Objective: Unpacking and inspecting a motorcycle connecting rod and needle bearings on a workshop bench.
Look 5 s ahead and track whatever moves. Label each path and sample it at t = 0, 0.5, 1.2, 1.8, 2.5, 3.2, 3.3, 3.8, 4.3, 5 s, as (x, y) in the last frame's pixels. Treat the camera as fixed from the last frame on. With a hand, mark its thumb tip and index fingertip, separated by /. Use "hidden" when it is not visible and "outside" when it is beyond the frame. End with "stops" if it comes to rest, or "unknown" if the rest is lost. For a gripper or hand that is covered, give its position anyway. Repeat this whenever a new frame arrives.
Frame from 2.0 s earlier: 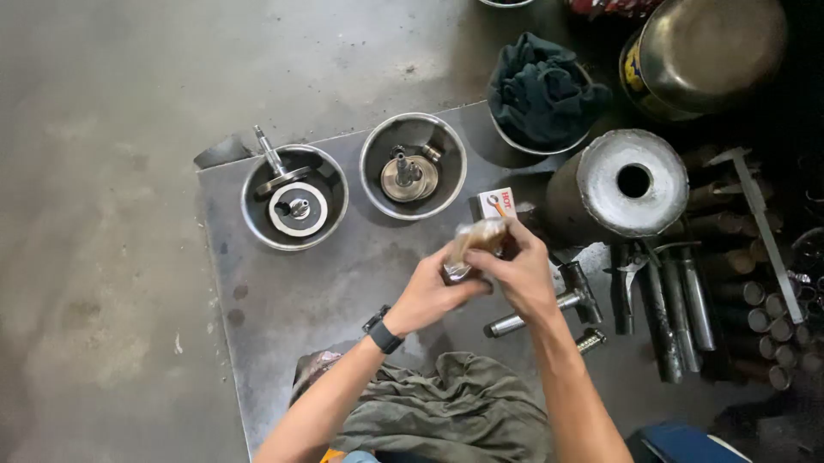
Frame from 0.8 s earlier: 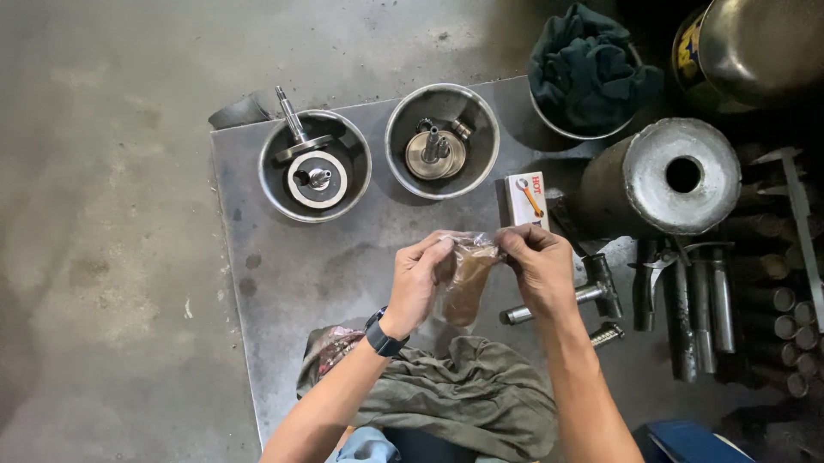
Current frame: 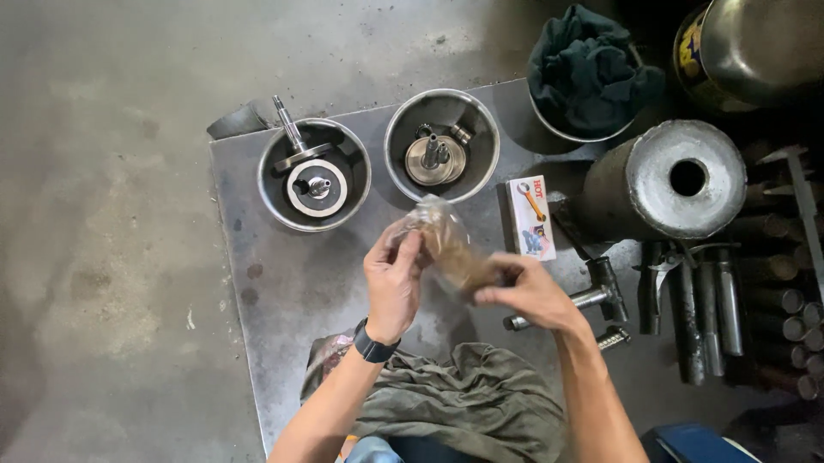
large clear plastic bag: (448, 247) (449, 286) (466, 274) (450, 266) (501, 264) (545, 289) stops
brown wrapping paper: (457, 260) (447, 293) (466, 283) (434, 276) (397, 269) (477, 262) (484, 261) (453, 296) (472, 254) (479, 262)
left hand: (412, 236)/(417, 221) (452, 252)/(471, 254) (462, 260)/(467, 255) (429, 235)/(439, 241) (361, 232)/(393, 226) (455, 253)/(456, 237) (441, 243)/(454, 238) (445, 250)/(466, 296) (453, 250)/(464, 243) (434, 261)/(444, 253)
right hand: (479, 302)/(471, 286) (479, 264)/(484, 256) (473, 262)/(472, 254) (481, 286)/(483, 280) (535, 270)/(542, 257) (479, 263)/(481, 249) (491, 258)/(482, 254) (471, 299)/(467, 241) (491, 260)/(491, 268) (531, 258)/(521, 254)

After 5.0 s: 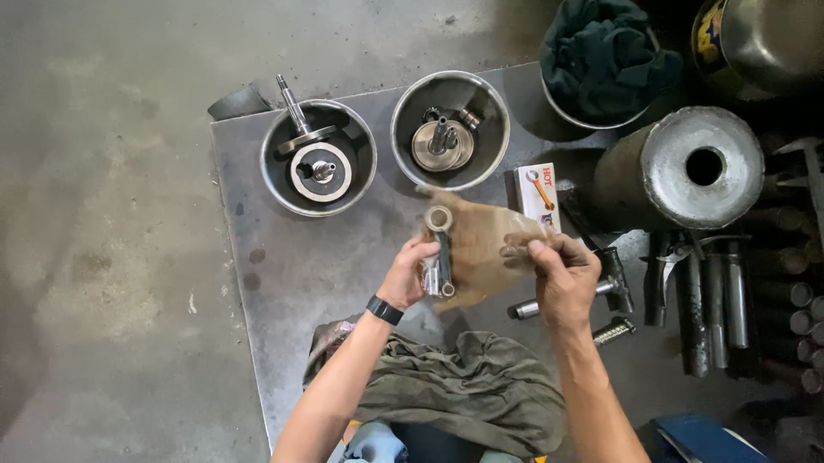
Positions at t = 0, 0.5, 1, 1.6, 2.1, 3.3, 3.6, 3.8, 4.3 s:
brown wrapping paper: (483, 250) (456, 235) (490, 246) (459, 240) (462, 240) (477, 229) stops
steel connecting rod: (443, 250) (406, 241) (437, 256) (455, 229) (461, 243) (460, 230) stops
steel crank pin: (431, 275) (397, 270) (426, 282) hidden hidden hidden hidden hidden hidden
silver needle bearing: hidden hidden hidden hidden hidden (450, 243) (454, 241) (455, 250) (474, 255)
small clear plastic pouch: hidden hidden hidden hidden hidden (448, 243) (453, 242) (454, 250) (473, 255)
left hand: (434, 245)/(445, 237) (395, 230)/(405, 217) (432, 260)/(437, 234) (415, 235)/(413, 221) (426, 255)/(419, 243) (449, 260)/(450, 257) (417, 234)/(438, 238) (424, 233)/(442, 230) (472, 275)/(478, 265)
right hand: (536, 244)/(525, 239) (487, 257)/(491, 244) (470, 257)/(473, 248) (450, 242)/(452, 224) (465, 236)/(474, 223) (462, 246)/(459, 252) (467, 247)/(468, 249) (482, 250)/(479, 250) (478, 251)/(463, 239)

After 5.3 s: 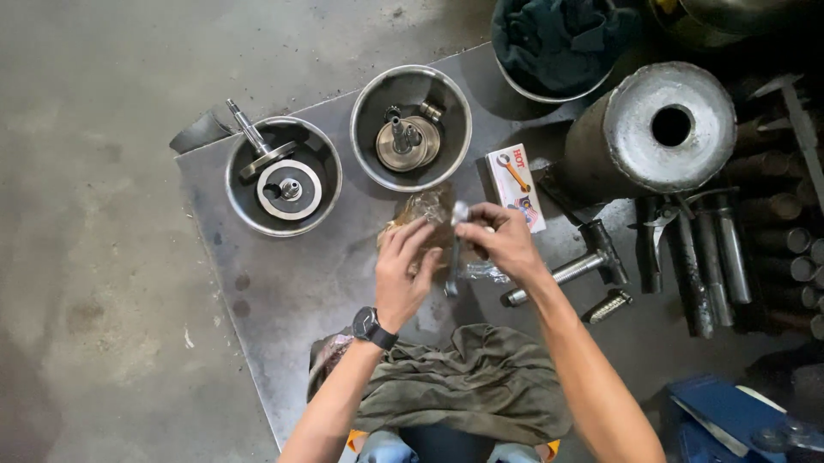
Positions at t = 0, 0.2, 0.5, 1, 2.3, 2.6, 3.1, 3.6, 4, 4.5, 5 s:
steel connecting rod: (455, 257) (428, 279) (420, 280) (399, 267) (427, 269) (428, 270) (440, 264) (471, 248) (475, 252) (487, 259) (444, 250)
steel crank pin: hidden hidden hidden (495, 220) (449, 245) (451, 247) (452, 233) (490, 244) (495, 242) (490, 241) (456, 236)
silver needle bearing: (461, 212) (435, 232) (437, 237) (411, 227) (426, 242) (429, 245) (434, 233) hidden hidden hidden (456, 232)
left hand: (436, 251)/(429, 224) (434, 234)/(441, 221) (422, 234)/(433, 229) (404, 239)/(406, 215) (420, 246)/(424, 218) (422, 248)/(426, 220) (428, 237)/(432, 212) (468, 260)/(465, 230) (473, 264)/(471, 242) (480, 273)/(476, 249) (437, 260)/(434, 234)
right hand: (459, 228)/(459, 223) (437, 253)/(443, 250) (442, 254)/(442, 246) (487, 236)/(481, 212) (442, 259)/(444, 237) (445, 259)/(445, 237) (447, 246)/(448, 227) (507, 202)/(475, 221) (510, 209)/(485, 235) (527, 213)/(503, 242) (443, 248)/(444, 218)

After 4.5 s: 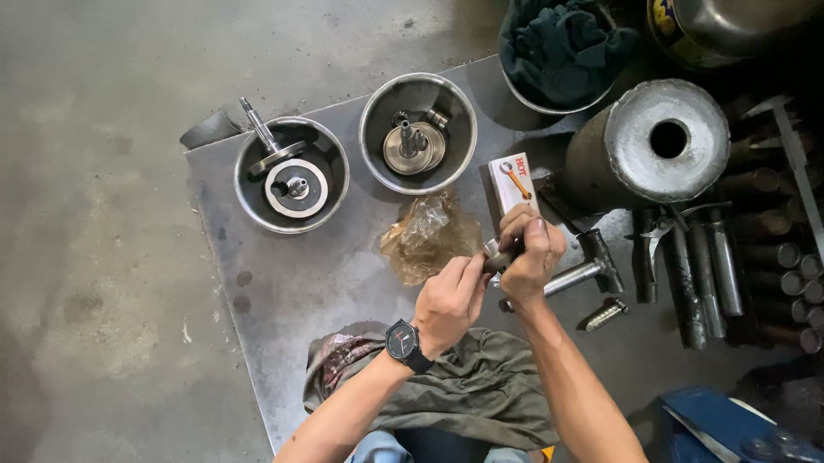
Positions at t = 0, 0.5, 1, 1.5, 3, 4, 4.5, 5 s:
large clear plastic bag: (494, 278) (494, 278) (494, 278) (494, 278) (494, 278) (494, 278) (494, 278) (483, 248)
brown wrapping paper: (429, 240) (429, 240) (429, 240) (429, 240) (429, 240) (429, 240) (444, 247) (467, 311)
steel connecting rod: (494, 262) (454, 252) (448, 260) (441, 271) (458, 190) (465, 182) stops
steel crank pin: (494, 248) (462, 243) (457, 249) (452, 260) (454, 148) stops
silver needle bearing: hidden (464, 237) (453, 246) (449, 258) (382, 219) (653, 166) (652, 174) (652, 174)
small clear plastic pouch: (426, 221) (426, 221) (426, 221) (426, 221) (426, 221) (426, 221) (426, 221) (457, 276)
left hand: (485, 278)/(483, 254) (445, 262)/(444, 237) (442, 256)/(455, 264) (436, 258)/(452, 280) (385, 226)/(389, 227) (454, 255)/(461, 247) (422, 249)/(397, 221) (447, 287)/(449, 274)
right hand: (534, 220)/(509, 249) (451, 252)/(452, 223) (444, 267)/(438, 244) (470, 250)/(443, 238) (462, 205)/(462, 184) (643, 170)/(665, 149) (490, 279)/(489, 250) (479, 276)/(481, 275)

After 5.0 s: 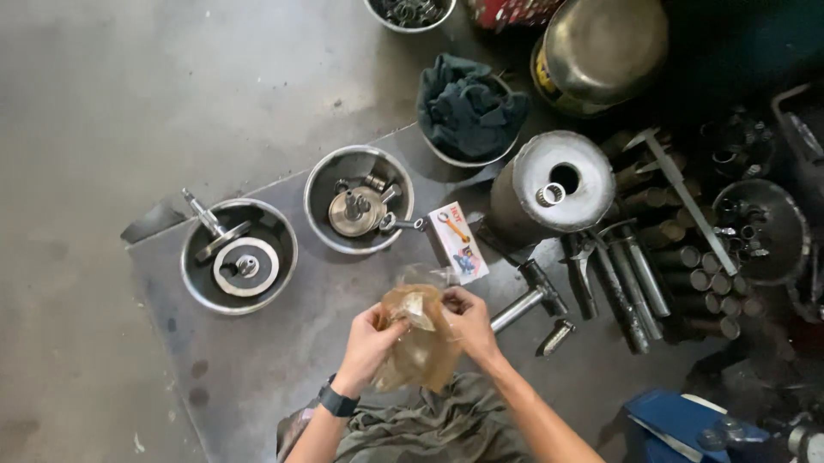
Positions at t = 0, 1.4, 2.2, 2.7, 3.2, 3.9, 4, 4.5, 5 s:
silver needle bearing: (551, 194) (551, 194) (551, 194) (551, 194) (551, 194) (551, 194) (551, 194) (482, 209) (386, 266)
empty steel bowl: (605, 45) (605, 45) (588, 68) (560, 108) (421, 305) (410, 281) stops
dark-handled pliers: (581, 264) (581, 264) (581, 264) (581, 264) (581, 264) (585, 256) (585, 252) (732, 302) (512, 225)
left hand: (406, 321)/(407, 308) (439, 239)/(438, 200) (442, 240)/(443, 213) (382, 272)/(372, 274) (362, 306)/(372, 306) (495, 254)/(502, 229) (521, 222)/(538, 204) (471, 224)/(473, 212) (392, 278)/(379, 254)
right hand: (437, 305)/(439, 304) outside (612, 113)/(609, 115) (648, 164)/(650, 160) (438, 366)/(434, 358) (580, 264)/(598, 259) (585, 266)/(596, 258) (719, 315)/(702, 300) (497, 265)/(502, 203)

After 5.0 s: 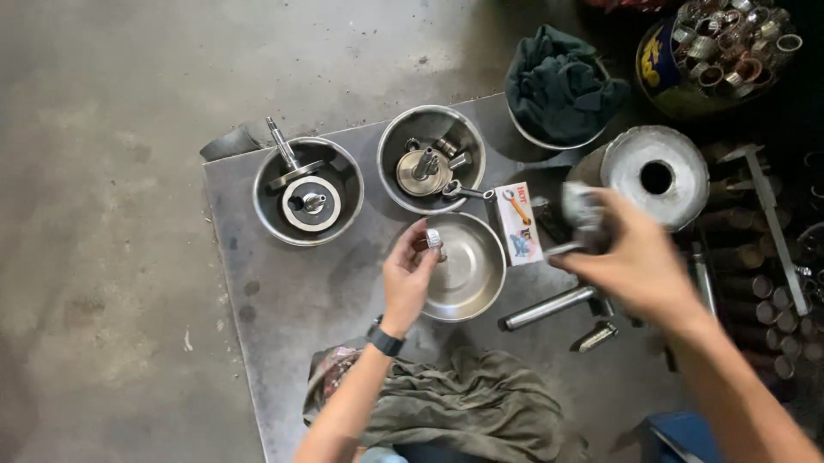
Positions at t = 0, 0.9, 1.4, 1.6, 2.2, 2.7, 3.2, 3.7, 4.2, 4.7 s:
silver needle bearing: (433, 238) (426, 244) (425, 256) (424, 258) (429, 259) (430, 261) stops
dark-handled pliers: (582, 221) (447, 260) (449, 270) (450, 267) (453, 270) (452, 272) (452, 272) (457, 272) stops
left hand: (437, 251)/(428, 225) (427, 253)/(425, 233) (417, 251)/(431, 249) (416, 254)/(429, 248) (422, 256)/(435, 252) (425, 258)/(436, 254) (428, 260)/(436, 256) stops
right hand: (557, 259)/(577, 196) (451, 269)/(449, 260) (448, 278)/(450, 273) (449, 278)/(449, 270) (453, 281)/(459, 279) (456, 283)/(463, 279) (460, 283)/(468, 278) stops

